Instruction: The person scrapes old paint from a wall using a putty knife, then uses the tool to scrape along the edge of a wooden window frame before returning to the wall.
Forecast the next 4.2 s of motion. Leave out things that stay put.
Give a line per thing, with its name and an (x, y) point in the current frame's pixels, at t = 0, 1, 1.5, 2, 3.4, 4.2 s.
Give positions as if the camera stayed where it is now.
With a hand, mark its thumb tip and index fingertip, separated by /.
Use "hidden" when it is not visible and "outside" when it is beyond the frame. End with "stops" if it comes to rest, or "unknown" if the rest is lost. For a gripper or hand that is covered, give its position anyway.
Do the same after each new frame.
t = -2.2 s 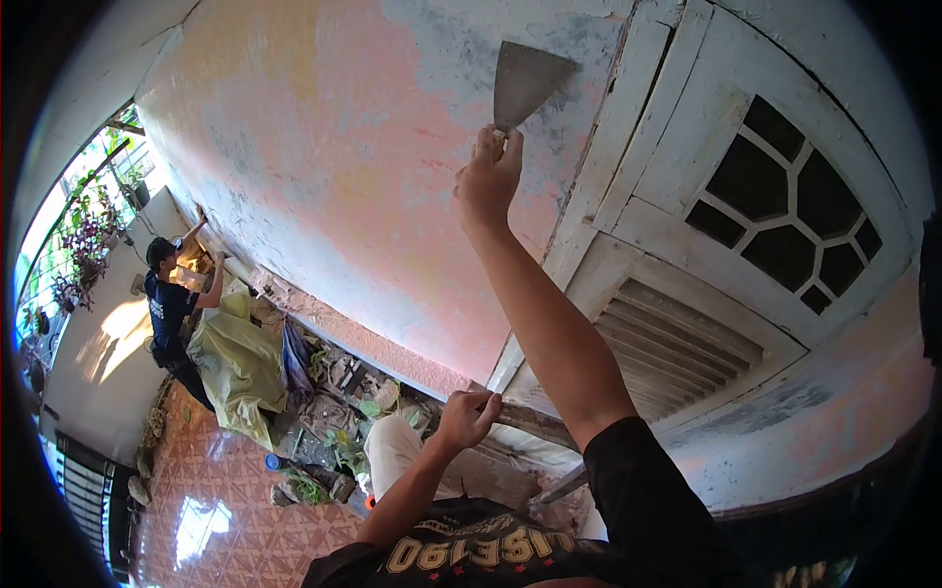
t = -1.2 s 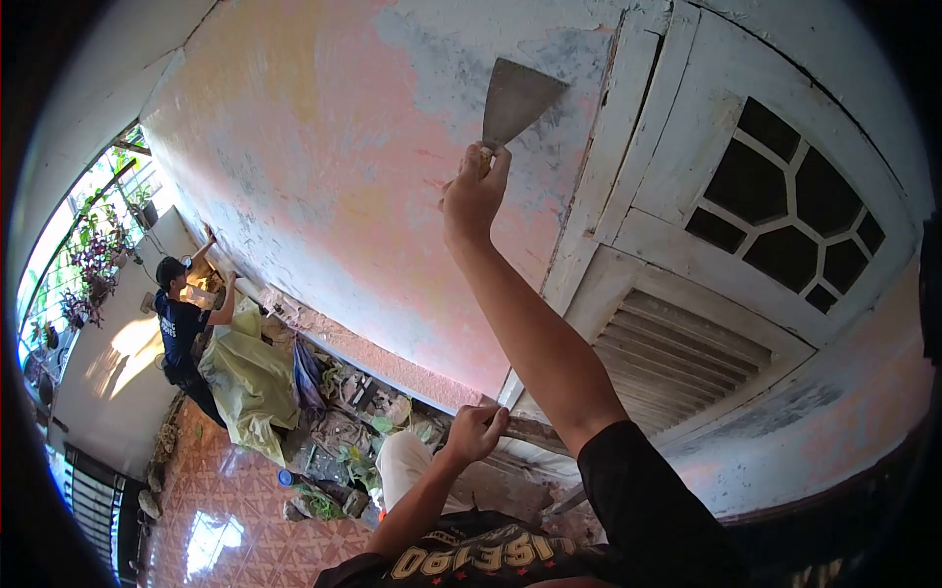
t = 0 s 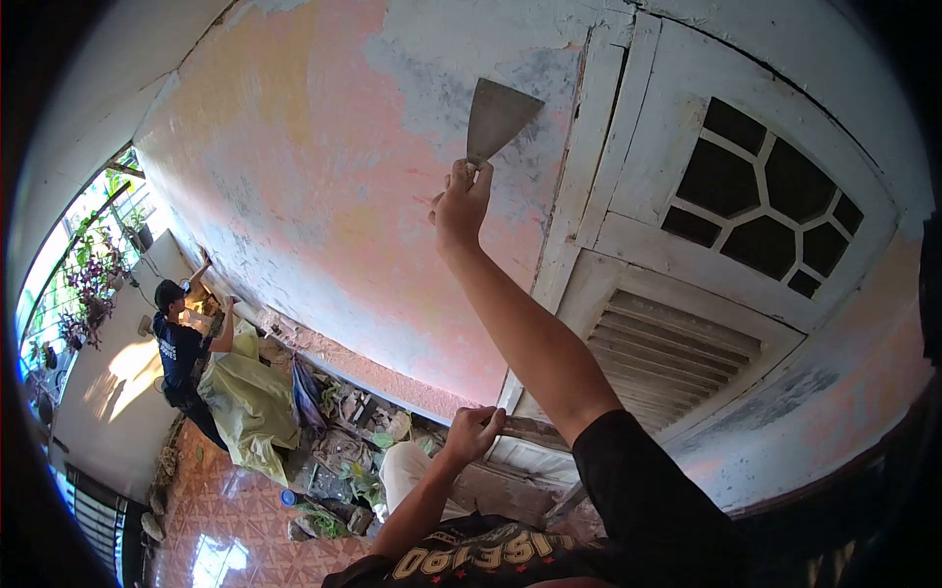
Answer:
putty knife with wooden handle: (487, 138) (480, 137) (482, 144) (431, 334) (496, 329) (467, 364)
left hand: (502, 412)/(496, 425) (504, 411)/(495, 423) (502, 411)/(494, 422) (500, 425)/(497, 415) (510, 425)/(507, 426) (505, 453)/(510, 433)
right hand: (458, 157)/(459, 161) (450, 156)/(449, 164) (448, 166)/(452, 169) (450, 376)/(448, 355) (504, 363)/(507, 351) (491, 387)/(493, 372)

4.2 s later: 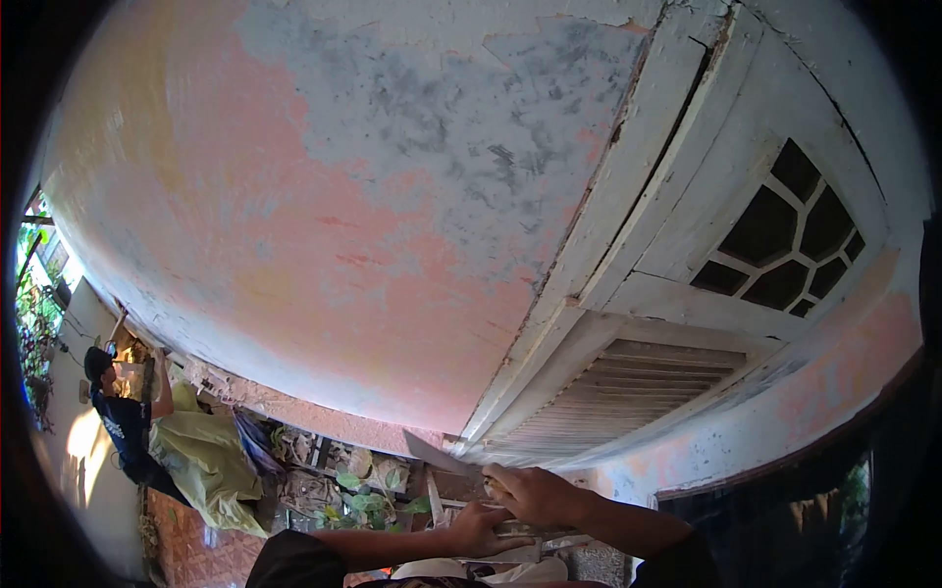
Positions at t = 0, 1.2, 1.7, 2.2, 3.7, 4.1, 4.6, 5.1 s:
putty knife with wooden handle: (456, 466) (457, 462) (515, 409) (730, 197) (691, 174) (692, 172) (685, 169) (685, 167)
right hand: (495, 491)/(489, 468) (487, 496)/(477, 464) (526, 459)/(530, 426) (744, 248)/(758, 179) (700, 217)/(716, 164) (699, 213)/(717, 161) (690, 213)/(711, 167) (694, 206)/(711, 158)

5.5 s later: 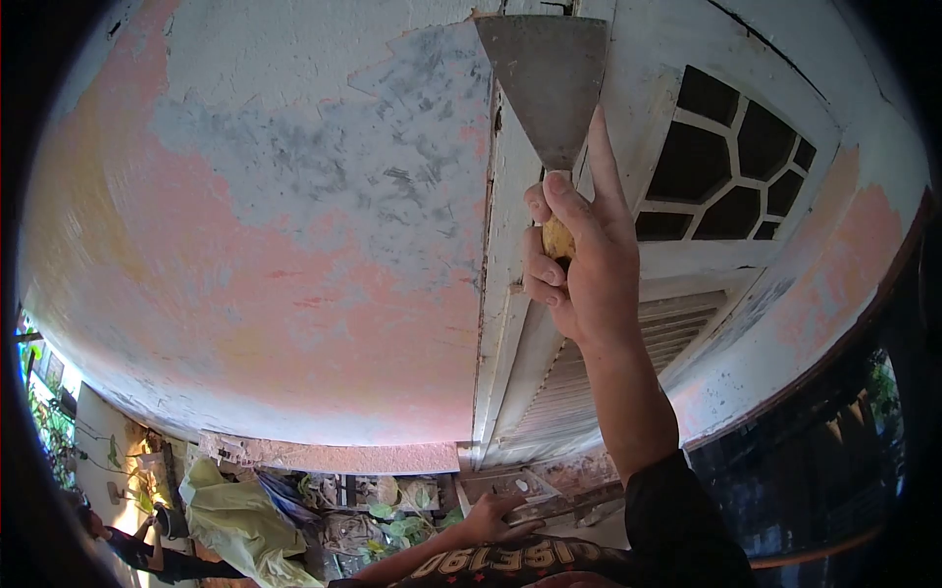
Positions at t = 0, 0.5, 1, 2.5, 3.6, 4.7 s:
putty knife with wooden handle: (555, 132) (558, 134) (437, 247) (368, 220) (355, 218) (362, 224)
right hand: (563, 178)/(587, 118) (562, 176)/(588, 122) (460, 302)/(483, 210) (355, 264)/(342, 260) (337, 258)/(322, 264) (344, 259)/(330, 246)

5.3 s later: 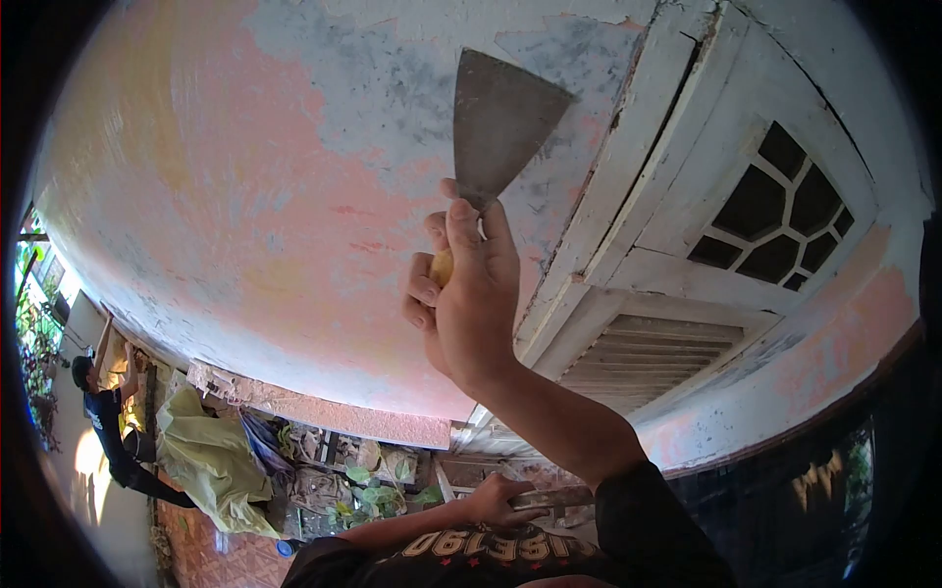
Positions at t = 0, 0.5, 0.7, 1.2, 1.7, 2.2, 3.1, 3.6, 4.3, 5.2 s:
putty knife with wooden handle: (486, 168) (432, 389) (430, 422) (444, 396) (446, 397) (437, 380) (386, 161) (379, 164) (382, 169) (383, 173)
left hand: (541, 514)/(536, 495) (542, 513)/(538, 495) (539, 509)/(543, 487) (519, 464)/(525, 460) (440, 422)/(398, 409) (451, 369)/(452, 335) (390, 142)/(417, 86) (395, 141)/(418, 84) stops
right hand: (460, 200)/(439, 185) (452, 426)/(458, 418) (453, 454)/(462, 450) (457, 423)/(463, 427) (458, 431)/(456, 424) (475, 467)/(467, 427) (517, 507)/(486, 489) (523, 506)/(490, 488) stops

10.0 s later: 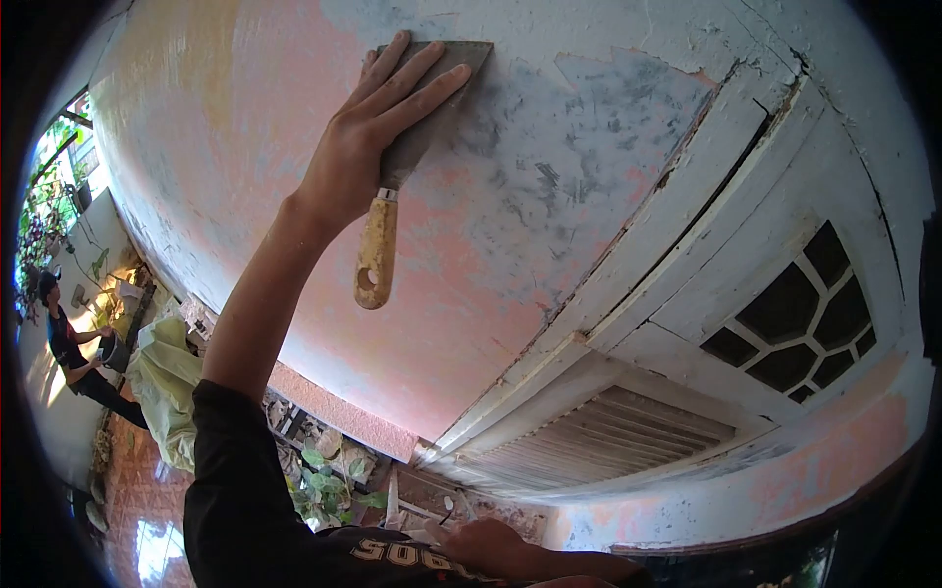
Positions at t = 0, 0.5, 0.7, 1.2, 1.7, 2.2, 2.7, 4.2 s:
putty knife with wooden handle: (399, 163) (399, 166) (394, 162) (377, 158) (368, 157) (364, 150) (371, 150) (377, 143)
left hand: (418, 124)/(470, 68) (414, 126)/(468, 71) (409, 122)/(468, 68) (397, 107)/(444, 69) (385, 115)/(431, 70) (384, 113)/(427, 59) (387, 113)/(424, 54) (385, 101)/(430, 39)
right hand: (456, 551)/(427, 520) (457, 551)/(427, 520) (454, 551)/(426, 519) (432, 532)/(456, 538) (455, 550)/(431, 520) stops

